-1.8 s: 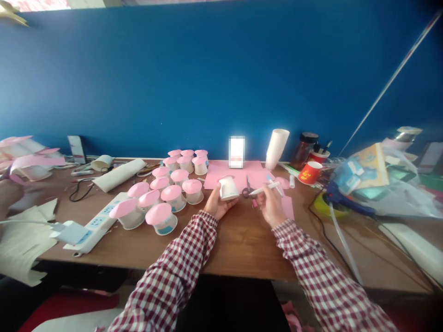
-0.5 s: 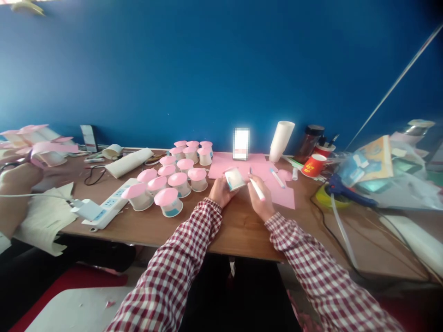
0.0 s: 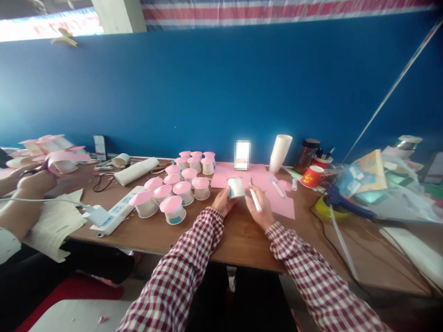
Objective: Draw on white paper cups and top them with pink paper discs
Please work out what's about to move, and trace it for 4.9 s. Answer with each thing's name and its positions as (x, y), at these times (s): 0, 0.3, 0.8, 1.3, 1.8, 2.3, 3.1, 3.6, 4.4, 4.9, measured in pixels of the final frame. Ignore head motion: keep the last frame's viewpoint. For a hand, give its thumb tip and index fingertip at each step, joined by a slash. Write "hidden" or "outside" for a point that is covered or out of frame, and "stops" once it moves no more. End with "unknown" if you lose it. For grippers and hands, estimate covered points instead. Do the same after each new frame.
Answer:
right hand: (247, 196)/(248, 186) (248, 194)/(246, 187) (252, 192)/(249, 192) (245, 196)/(248, 196) (245, 196)/(245, 196) (244, 196)/(246, 196) (245, 197)/(245, 196) (245, 197)/(245, 196) stops

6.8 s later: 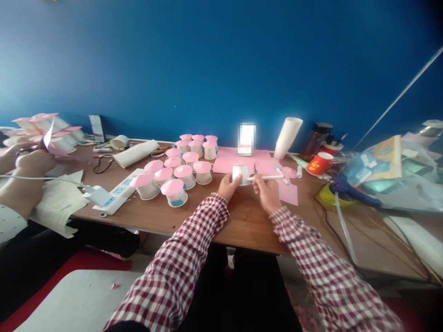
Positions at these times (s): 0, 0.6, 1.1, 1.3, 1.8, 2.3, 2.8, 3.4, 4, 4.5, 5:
left hand: (241, 174)/(240, 173) (238, 185)/(229, 179) (241, 190)/(242, 185) (242, 189)/(243, 187) (239, 189)/(242, 189) (239, 187)/(242, 183) (241, 185)/(241, 186) (242, 186)/(242, 187) stops
right hand: (256, 174)/(254, 180) (259, 173)/(257, 177) (250, 179)/(252, 183) (249, 179)/(252, 184) (248, 180)/(251, 184) (251, 177)/(253, 181) stops

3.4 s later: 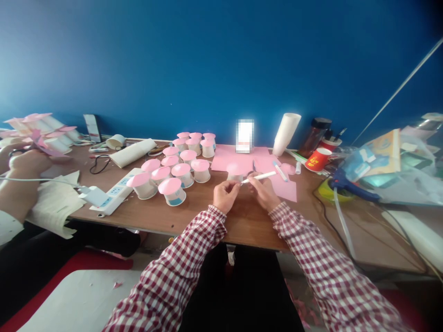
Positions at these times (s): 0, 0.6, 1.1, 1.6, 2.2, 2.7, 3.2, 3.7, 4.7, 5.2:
white paper cup with pink disc top: (235, 173) (235, 173) (235, 173) (235, 173) (236, 173) (236, 173) (235, 174) (235, 174) (236, 172) (243, 168)
white marker with pink end: (260, 177) (260, 177) (259, 177) (260, 176) (259, 176) (260, 176) (260, 175) (262, 175) (265, 173) (274, 165)
left hand: (240, 184)/(240, 184) (240, 184)/(240, 184) (240, 186)/(241, 185) (241, 186)/(241, 184) (240, 188)/(241, 187) (241, 188)/(242, 186) (238, 183)/(238, 183) (239, 180)/(237, 185) (240, 178)/(231, 172) (244, 166)/(248, 167)
right hand: (248, 177)/(251, 180) (248, 176)/(251, 179) (247, 176)/(250, 180) (249, 174)/(251, 182) (249, 174)/(250, 181) (249, 174)/(250, 181) (251, 173)/(251, 178) (251, 173)/(251, 179) (257, 170)/(254, 173) (264, 164)/(262, 170)

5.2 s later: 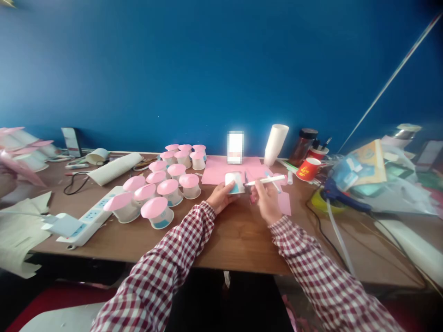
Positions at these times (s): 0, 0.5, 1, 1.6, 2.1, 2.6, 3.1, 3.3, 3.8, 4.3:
white marker with pink end: (266, 180) (265, 182) (260, 190) stops
right hand: (255, 179)/(254, 185) (252, 180)/(250, 183) (245, 190)/(244, 187) stops

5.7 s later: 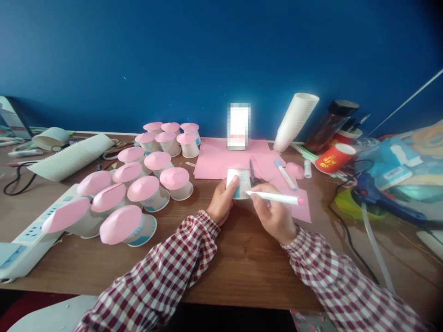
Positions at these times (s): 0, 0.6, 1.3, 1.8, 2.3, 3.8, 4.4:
white marker with pink end: (276, 197) (284, 188) (280, 197) (279, 197) (278, 197) (269, 199) (275, 198)
right hand: (254, 195)/(250, 193) (261, 189)/(258, 188) (257, 195)/(254, 192) stops

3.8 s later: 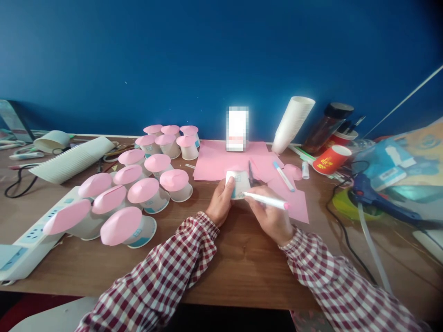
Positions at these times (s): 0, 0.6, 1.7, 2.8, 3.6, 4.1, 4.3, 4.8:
white paper cup with pink disc top: (238, 184) (239, 185) (228, 178) (255, 231) stops
white marker with pink end: (267, 200) (272, 199) (319, 167) (298, 169) (303, 177) (303, 181) (303, 184) (303, 186)
left hand: (233, 177)/(244, 179) (233, 177)/(243, 181) (217, 171)/(229, 170) (252, 213)/(267, 228) (254, 211)/(265, 228) (256, 213)/(266, 230) (256, 213)/(268, 231) (256, 212)/(266, 228)
right hand: (250, 197)/(248, 193) (252, 196)/(249, 194) (297, 163)/(294, 165) (289, 174)/(289, 176) (295, 186)/(306, 192) unknown

